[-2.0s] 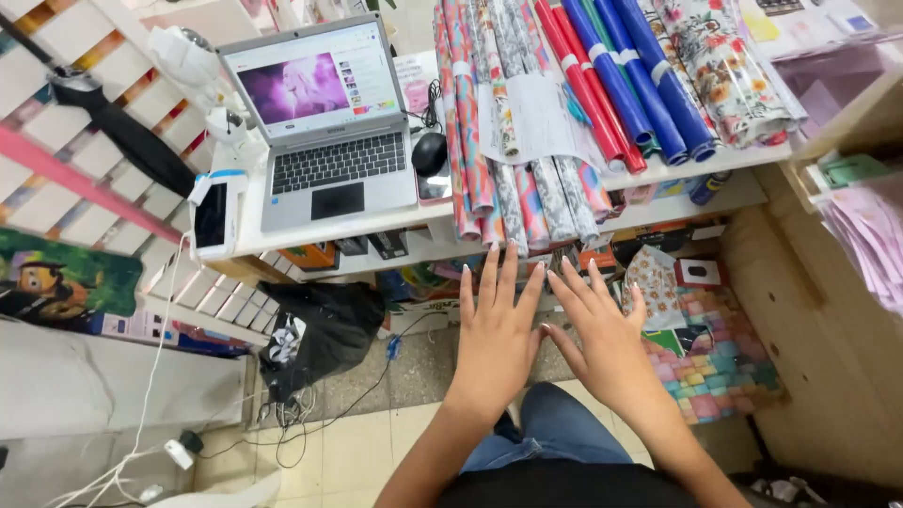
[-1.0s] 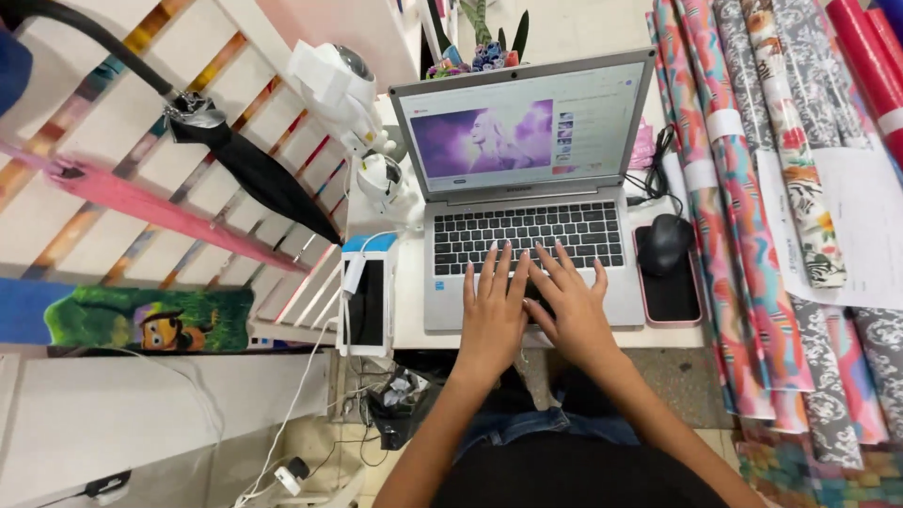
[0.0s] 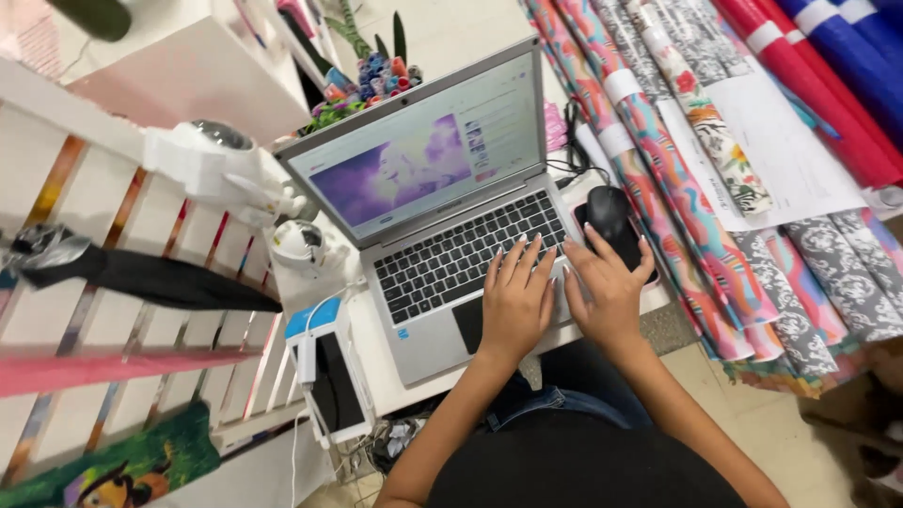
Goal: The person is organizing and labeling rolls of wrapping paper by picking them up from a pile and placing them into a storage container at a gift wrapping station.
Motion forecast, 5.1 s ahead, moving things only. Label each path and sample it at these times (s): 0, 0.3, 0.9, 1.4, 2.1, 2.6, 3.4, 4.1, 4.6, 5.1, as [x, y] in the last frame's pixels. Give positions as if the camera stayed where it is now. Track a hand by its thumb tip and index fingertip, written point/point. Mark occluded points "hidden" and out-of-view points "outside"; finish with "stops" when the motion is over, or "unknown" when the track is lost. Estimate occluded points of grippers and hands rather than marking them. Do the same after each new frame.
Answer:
black wired computer mouse: [608, 214] [608, 207] [577, 191] [567, 223] [590, 173] [608, 145] [616, 155] stops
pink and teal abstract-pattern wrapping paper roll: [634, 110] [634, 110] [634, 110] [634, 110] [634, 110] [634, 110] [634, 110] [634, 110] [634, 110] [650, 88]
pink wavy-pattern wrapping paper roll: [615, 141] [615, 141] [615, 141] [615, 141] [629, 126] [630, 114] [627, 107] stops
left hand: [554, 278]/[554, 249] [608, 224]/[604, 183] [594, 204]/[558, 165] [580, 236]/[544, 200] [607, 187]/[571, 155] [633, 151]/[587, 128] [628, 190]/[612, 150] [717, 225]/[730, 176] [790, 214]/[803, 162] [799, 215]/[782, 170]
right hand: [566, 268]/[559, 249] [617, 233]/[616, 206] [607, 215]/[610, 187] [586, 240]/[589, 206] [627, 223]/[640, 191] [637, 203]/[645, 174] [631, 193]/[639, 160] [721, 222]/[740, 181] [777, 210]/[781, 176] [778, 197]/[775, 183]

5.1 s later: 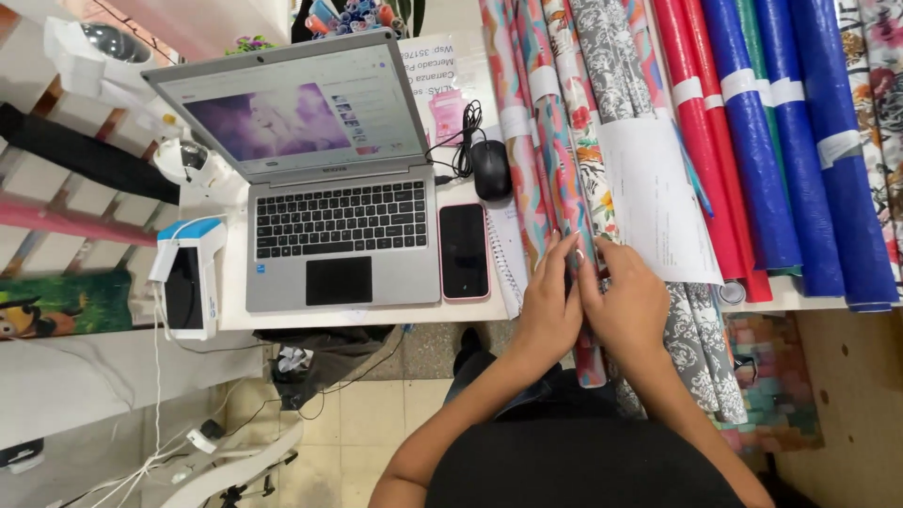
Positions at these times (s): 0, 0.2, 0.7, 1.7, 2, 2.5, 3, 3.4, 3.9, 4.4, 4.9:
pink and teal abstract-pattern wrapping paper roll: [549, 113] [551, 112] [582, 107] [625, 116] [677, 119] [608, 94] [662, 103] [702, 115] [553, 162] [600, 353] outside
left hand: [579, 279]/[577, 233] [580, 284]/[581, 236] [570, 314]/[550, 252] [557, 329]/[555, 277] [565, 337]/[572, 288] [601, 313]/[588, 261] [627, 313]/[610, 253] [645, 334]/[635, 272] [583, 296]/[579, 239] [570, 488]/[579, 459] outside
right hand: [582, 257]/[596, 243] [586, 263]/[591, 249] [577, 285]/[597, 242] [573, 300]/[589, 267] [574, 302]/[597, 274] [576, 324]/[623, 283] [584, 337]/[637, 289] [600, 325]/[640, 300] [592, 382]/[620, 356] [559, 498]/[587, 483] outside

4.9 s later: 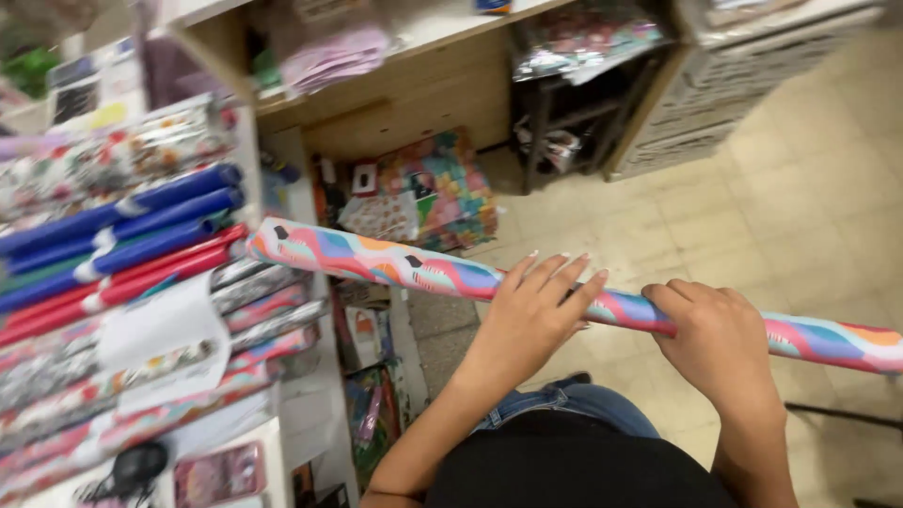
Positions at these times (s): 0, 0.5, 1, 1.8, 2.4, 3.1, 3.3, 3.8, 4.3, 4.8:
pink and teal abstract-pattern wrapping paper roll: [557, 298] [877, 266] outside outside outside outside outside outside outside outside
left hand: [581, 321]/[602, 276] [888, 252]/outside outside outside outside outside outside outside outside outside
right hand: [674, 321]/[650, 302] [881, 312]/[897, 286] outside outside outside outside outside outside outside outside

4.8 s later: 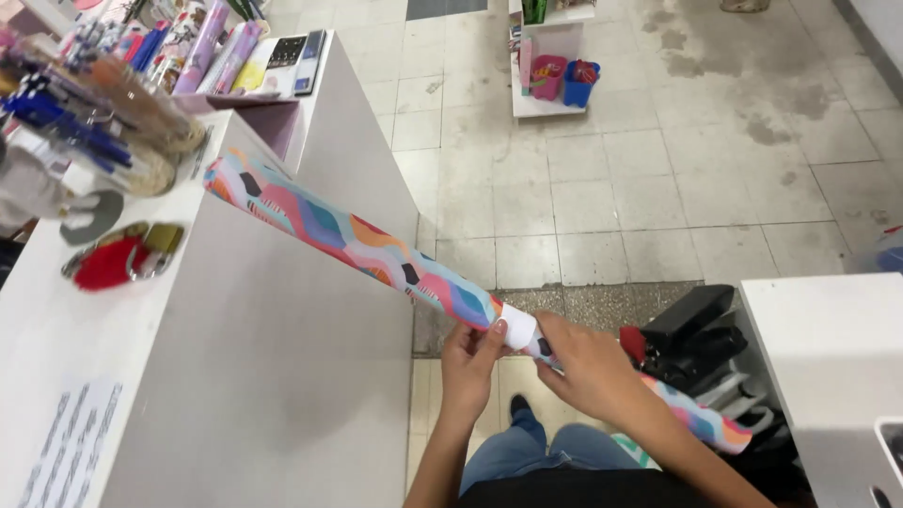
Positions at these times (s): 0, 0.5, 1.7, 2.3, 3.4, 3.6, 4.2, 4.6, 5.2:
pink and teal abstract-pattern wrapping paper roll: [514, 326] [489, 88] outside outside outside outside outside outside [25, 1]
left hand: [501, 323]/[504, 316] [482, 78]/[468, 82] outside outside outside outside outside outside [114, 80]/[102, 84]
right hand: [539, 365]/[536, 318] [504, 109]/[499, 85] outside outside outside outside [8, 7]/[6, 11] [9, 7]/[5, 10] [36, 8]/[27, 9]

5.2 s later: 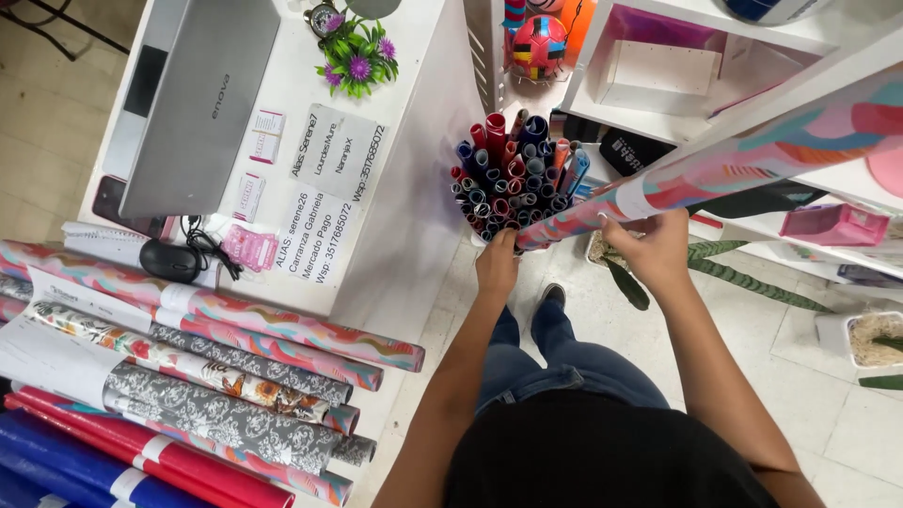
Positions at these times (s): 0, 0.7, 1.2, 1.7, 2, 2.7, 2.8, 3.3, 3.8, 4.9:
pink and teal abstract-pattern wrapping paper roll: [638, 196] [543, 196] [546, 171] [547, 178] [533, 199] [531, 296] [540, 268] [535, 221] stops
white floral and tiger print wrapping paper roll: hidden hidden [486, 236] [445, 286] [424, 324] [442, 301] [449, 298] [481, 260] [475, 263] [456, 260]
left hand: [516, 257]/[515, 233] [508, 247]/[507, 250] [474, 235]/[473, 238] [394, 296]/[381, 286] [377, 376]/[356, 369] [400, 340]/[387, 326] [412, 344]/[401, 335] [481, 271]/[473, 246] [494, 264]/[481, 242] [474, 259]/[458, 239]
right hand: [599, 222]/[616, 193] [533, 219]/[547, 194] [539, 218]/[552, 187] [535, 221]/[545, 195] [521, 231]/[527, 209] [516, 270]/[506, 257] [510, 261]/[515, 242] [497, 262]/[578, 203] [500, 260]/[531, 278] [506, 256]/[510, 241]

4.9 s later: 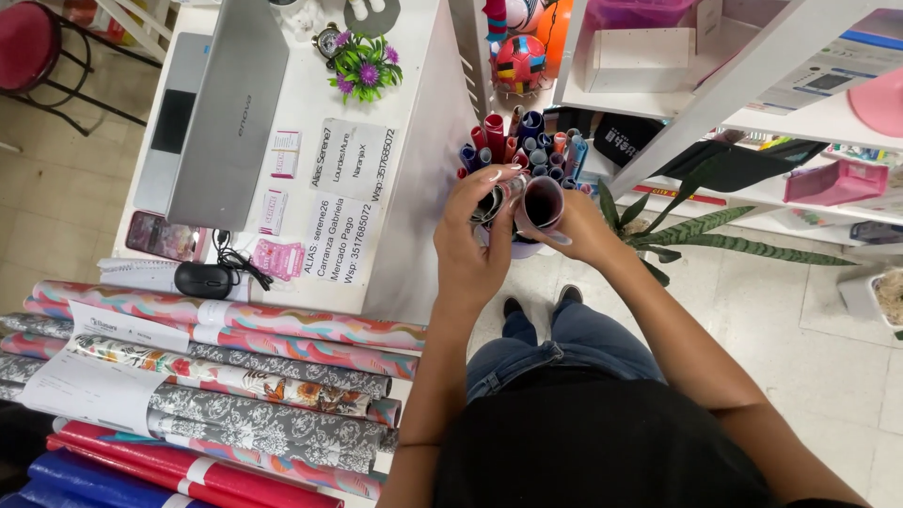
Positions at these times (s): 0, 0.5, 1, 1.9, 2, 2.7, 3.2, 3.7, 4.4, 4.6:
pink and teal abstract-pattern wrapping paper roll: [539, 209] [566, 209] [525, 165] [539, 153] [537, 175] stops
white floral and tiger print wrapping paper roll: [494, 198] [507, 195] [472, 190] [458, 204] [445, 225] [427, 259] [348, 335] [235, 383] [237, 358] [237, 358]
left hand: [509, 198]/[495, 174] [501, 209]/[454, 190] [473, 205]/[415, 206] [458, 211]/[356, 229] [443, 233]/[326, 280] [452, 285]/[427, 261] [371, 361]/[341, 339] [257, 473]/[181, 482] [342, 431]/[308, 400] [412, 388]/[383, 353]
right hand: [528, 228]/[530, 213] [522, 228]/[534, 214] [518, 217]/[519, 185] [513, 208]/[556, 145] [513, 199]/[589, 126] [461, 309]/[449, 271] [406, 397]/[403, 381] [302, 460]/[293, 420] [359, 414]/[326, 397] [416, 374]/[392, 360]

